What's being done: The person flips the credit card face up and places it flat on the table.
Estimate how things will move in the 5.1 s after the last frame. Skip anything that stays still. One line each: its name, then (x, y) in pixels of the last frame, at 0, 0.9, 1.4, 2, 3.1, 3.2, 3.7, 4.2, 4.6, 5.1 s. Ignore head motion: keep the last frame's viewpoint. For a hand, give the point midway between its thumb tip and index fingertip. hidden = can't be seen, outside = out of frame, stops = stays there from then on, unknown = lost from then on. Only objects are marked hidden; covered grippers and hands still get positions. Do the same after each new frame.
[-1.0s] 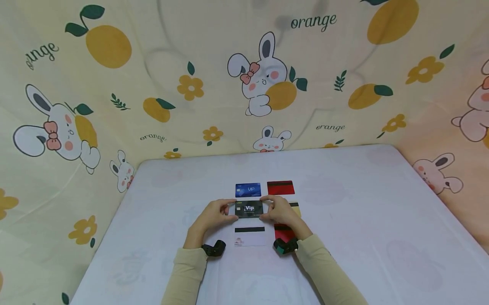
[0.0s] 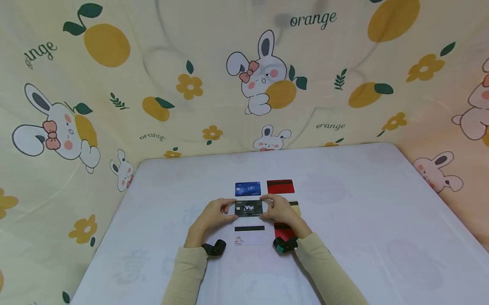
pale pink patterned card: (249, 235) (249, 235) (249, 235) (249, 235) (251, 235) (251, 234) (250, 234) (251, 233) (251, 230) (250, 224)
left hand: (242, 209) (240, 210) (242, 222) (242, 235) (245, 234) (246, 234) (255, 233) (261, 234) (261, 231) (261, 225)
right hand: (264, 208) (264, 208) (266, 224) (267, 235) (268, 237) (267, 237) (266, 235) (266, 234) (266, 228) (263, 225)

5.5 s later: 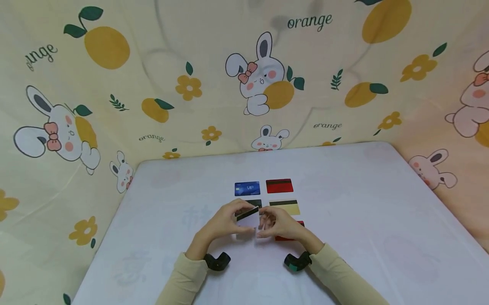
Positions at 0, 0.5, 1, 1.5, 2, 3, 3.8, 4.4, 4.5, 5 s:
left hand: (259, 220) (260, 218) (260, 217) (260, 215) (259, 213) (253, 211) (249, 212) (243, 218) stops

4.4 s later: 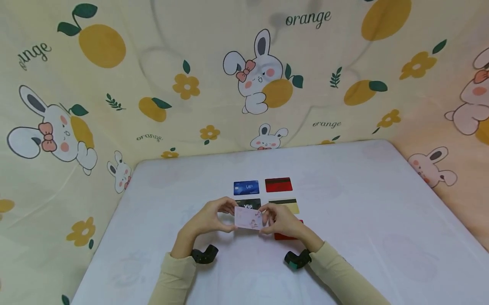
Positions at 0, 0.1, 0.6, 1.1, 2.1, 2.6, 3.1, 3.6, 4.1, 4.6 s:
pale pink patterned card: (248, 218) (248, 218) (248, 219) (248, 221) (249, 225) (251, 228) (250, 231) stops
left hand: (241, 218) (241, 218) (239, 220) (239, 222) (238, 228) (239, 232) (239, 234) (239, 235) (238, 235) (240, 228)

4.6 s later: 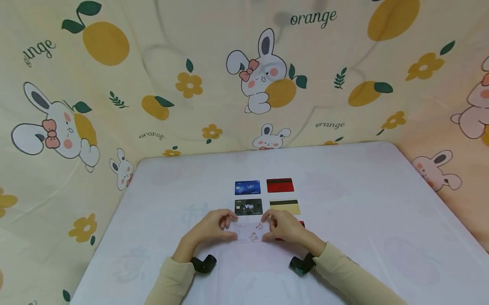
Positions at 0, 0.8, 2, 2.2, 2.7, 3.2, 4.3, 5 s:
left hand: (241, 228) (260, 199) (274, 186) (275, 185) (275, 186) (276, 185) (283, 182) (287, 182)
right hand: (266, 229) (289, 200) (295, 185) stops

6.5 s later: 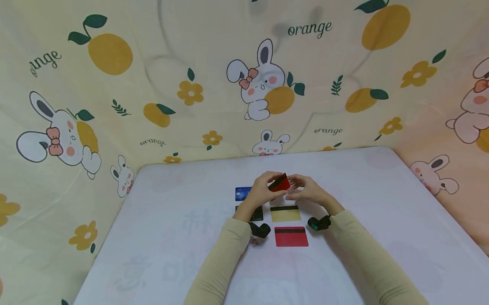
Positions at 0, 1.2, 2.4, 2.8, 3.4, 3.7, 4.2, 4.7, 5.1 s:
left hand: (289, 183) (293, 178) (290, 175) (288, 176) (285, 177) (283, 178) (281, 180) stops

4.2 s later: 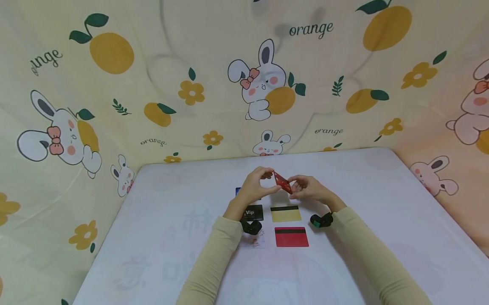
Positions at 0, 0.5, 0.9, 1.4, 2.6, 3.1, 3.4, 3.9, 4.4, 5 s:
left hand: (281, 180) (280, 181) (280, 181) (279, 184) (277, 189) stops

